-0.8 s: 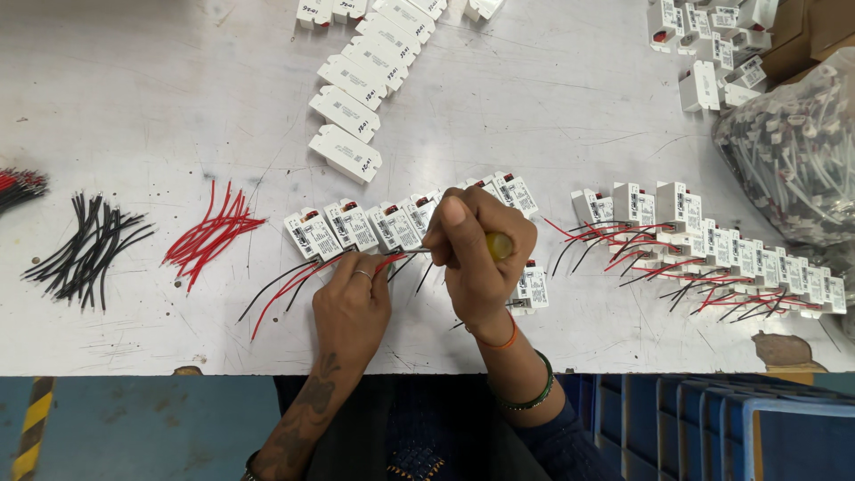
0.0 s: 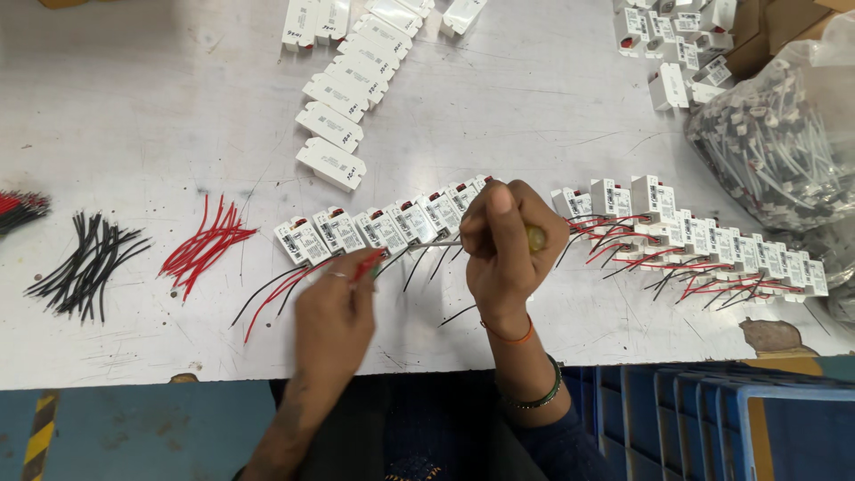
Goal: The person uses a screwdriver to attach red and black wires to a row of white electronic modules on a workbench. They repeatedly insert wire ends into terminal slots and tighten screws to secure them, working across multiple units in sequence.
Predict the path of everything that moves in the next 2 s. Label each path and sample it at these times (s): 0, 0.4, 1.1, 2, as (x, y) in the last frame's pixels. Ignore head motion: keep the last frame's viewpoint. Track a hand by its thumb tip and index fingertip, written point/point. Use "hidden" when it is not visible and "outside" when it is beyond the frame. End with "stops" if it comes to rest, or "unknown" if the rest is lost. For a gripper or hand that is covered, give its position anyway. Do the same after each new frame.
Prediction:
screwdriver with yellow-green handle: (501, 240) (497, 235) (486, 236) (479, 226)
small bunch of short red wires: (365, 266) (393, 259) (392, 260) (396, 251)
left hand: (366, 271)/(367, 251) (393, 260)/(391, 261) (396, 260)/(393, 263) (394, 251)/(393, 250)
right hand: (504, 194)/(483, 233) (503, 183)/(481, 222) (485, 187)/(462, 224) (474, 178)/(453, 217)

